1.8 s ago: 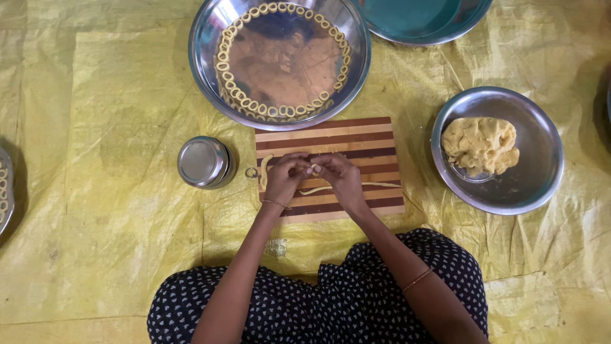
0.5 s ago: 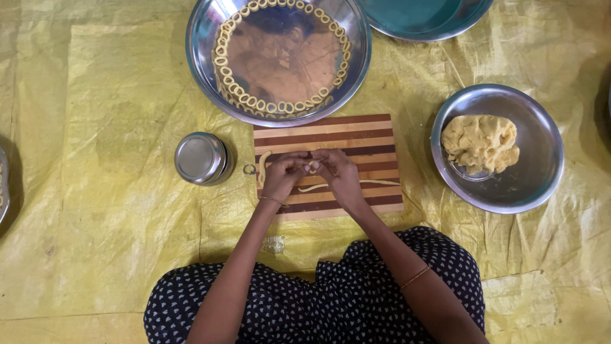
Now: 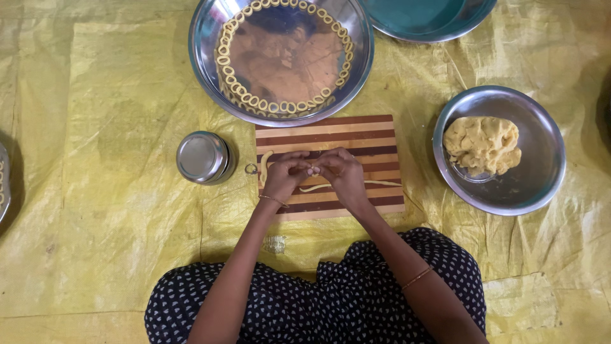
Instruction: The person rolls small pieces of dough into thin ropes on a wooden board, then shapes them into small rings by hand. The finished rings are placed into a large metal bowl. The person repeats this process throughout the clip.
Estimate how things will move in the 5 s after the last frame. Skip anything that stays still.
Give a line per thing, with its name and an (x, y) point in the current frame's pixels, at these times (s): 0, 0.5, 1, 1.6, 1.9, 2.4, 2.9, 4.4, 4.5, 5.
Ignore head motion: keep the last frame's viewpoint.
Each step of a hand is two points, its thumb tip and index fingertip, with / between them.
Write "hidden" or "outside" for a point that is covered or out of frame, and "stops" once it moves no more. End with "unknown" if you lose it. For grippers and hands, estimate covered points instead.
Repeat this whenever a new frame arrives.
small dough ring: (314, 170) (314, 161) (310, 164) (338, 78) (332, 85) (372, 119) stops
long thin dough rope: (349, 183) (349, 183) (349, 183) (349, 183) (349, 183) (349, 183) (349, 183) (396, 264) (387, 244) (381, 213)
left hand: (311, 172)/(313, 167) (309, 168)/(312, 162) (307, 165)/(310, 162) (298, 150)/(301, 147) (299, 150)/(302, 148) (299, 152)/(302, 150) (300, 155)/(303, 153) (319, 186)/(325, 181) (319, 177)/(323, 173) (314, 163)/(319, 158)
right hand: (317, 168)/(315, 163) (318, 167)/(324, 144) (314, 170)/(321, 149) (351, 76)/(342, 73) (340, 85)/(334, 80) (367, 76)/(363, 62) (366, 125)/(388, 111) (425, 239)/(425, 223) (388, 226)/(396, 207) (324, 180)/(345, 156)

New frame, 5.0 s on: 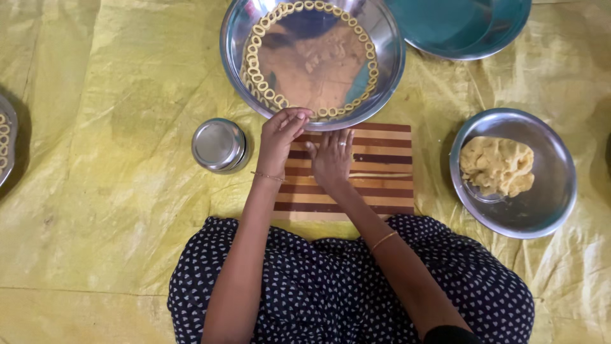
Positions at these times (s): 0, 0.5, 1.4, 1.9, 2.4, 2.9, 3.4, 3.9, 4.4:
long thin dough rope: (357, 175) (356, 185) (354, 185) (353, 186) (358, 172) (357, 172) (353, 176) (356, 176) (369, 163)
left hand: (301, 115)/(306, 113) (308, 110)/(312, 109) (310, 109)/(315, 110) (311, 108)/(315, 109) (311, 108)/(315, 108) (310, 108)/(315, 109) (310, 109)/(316, 110) (307, 108)/(311, 108) (319, 142)/(324, 139)
right hand: (307, 144)/(329, 125) (305, 169)/(322, 143) (301, 159)/(318, 133) (298, 157)/(316, 131) (318, 132)/(337, 112) (311, 137)/(329, 116) (304, 145)/(320, 119) (310, 148)/(326, 123) (336, 162)/(336, 160)

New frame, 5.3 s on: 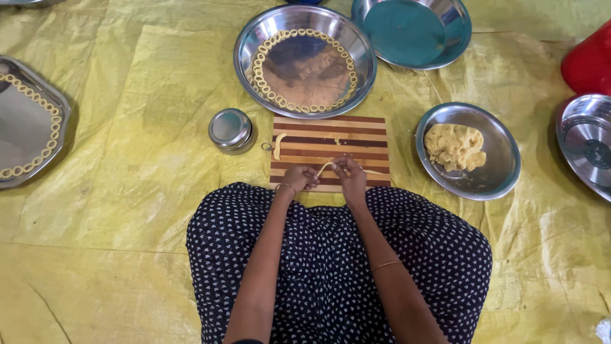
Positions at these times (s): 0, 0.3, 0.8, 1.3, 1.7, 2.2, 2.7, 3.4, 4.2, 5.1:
small dough ring: hidden hidden hidden (322, 161) (323, 163) (321, 161) (305, 145) (308, 144) (306, 145) (318, 164)
left hand: (315, 176)/(318, 175) (316, 173)/(316, 172) (319, 163)/(318, 162) (322, 165)/(321, 160) (323, 164)/(323, 161) (318, 162)/(317, 161) (304, 144)/(305, 146) (303, 145)/(306, 144) (303, 145)/(306, 145) (314, 162)/(315, 163)
right hand: (333, 166)/(334, 163) (333, 165)/(333, 161) (326, 170)/(326, 166) (326, 168)/(327, 164) (328, 166)/(328, 163) (328, 166)/(329, 162) (321, 174)/(316, 166) (321, 173)/(316, 164) (320, 172)/(317, 165) (323, 165)/(321, 160)

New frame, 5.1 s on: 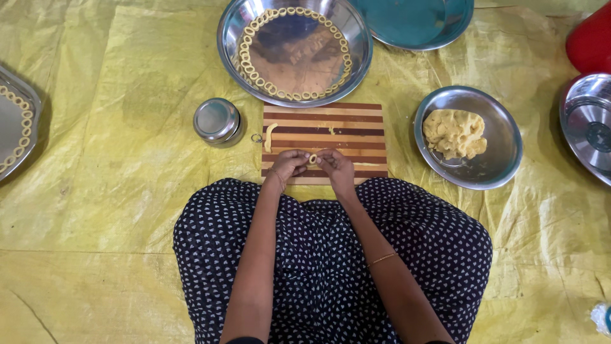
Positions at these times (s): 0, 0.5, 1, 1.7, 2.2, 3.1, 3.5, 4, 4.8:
small dough ring: (312, 159) (313, 157) (312, 158) (312, 160) (312, 160) (310, 160) (324, 104) (310, 99) (309, 100)
right hand: (317, 160)/(316, 155) (318, 160)/(317, 156) (317, 160)/(316, 157) (318, 161)/(317, 158) (318, 160)/(317, 157) (315, 162)/(315, 159) (328, 109)/(330, 105) (316, 97)/(312, 98) (315, 101)/(310, 100)

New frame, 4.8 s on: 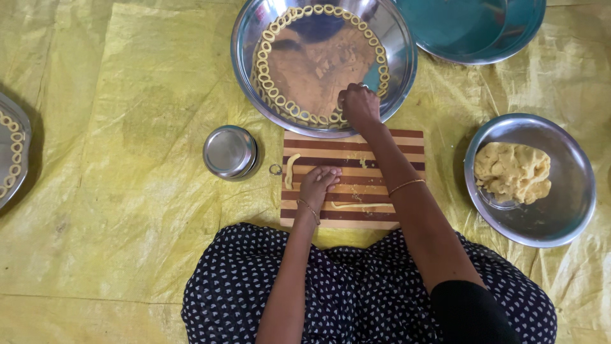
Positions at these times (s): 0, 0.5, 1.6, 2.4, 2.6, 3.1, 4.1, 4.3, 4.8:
long thin dough rope: (372, 204) (372, 204) (372, 204) (372, 204) (372, 204) (372, 204) (370, 199) (372, 200) (383, 191)
left hand: (334, 170)/(337, 170) (335, 170)/(339, 172) (334, 171)/(338, 171) (333, 170)/(337, 170) (333, 170)/(337, 170) (330, 169)/(334, 169) (330, 188)/(329, 186) (331, 190)/(328, 186) (326, 181)/(322, 176)
right hand: (346, 106)/(341, 105) (347, 111)/(340, 109) (349, 111)/(339, 106) (350, 107)/(341, 97) (347, 104)/(341, 93) (352, 97)/(344, 88) (394, 195)/(394, 188) (397, 196)/(393, 184) (337, 196)/(351, 163)

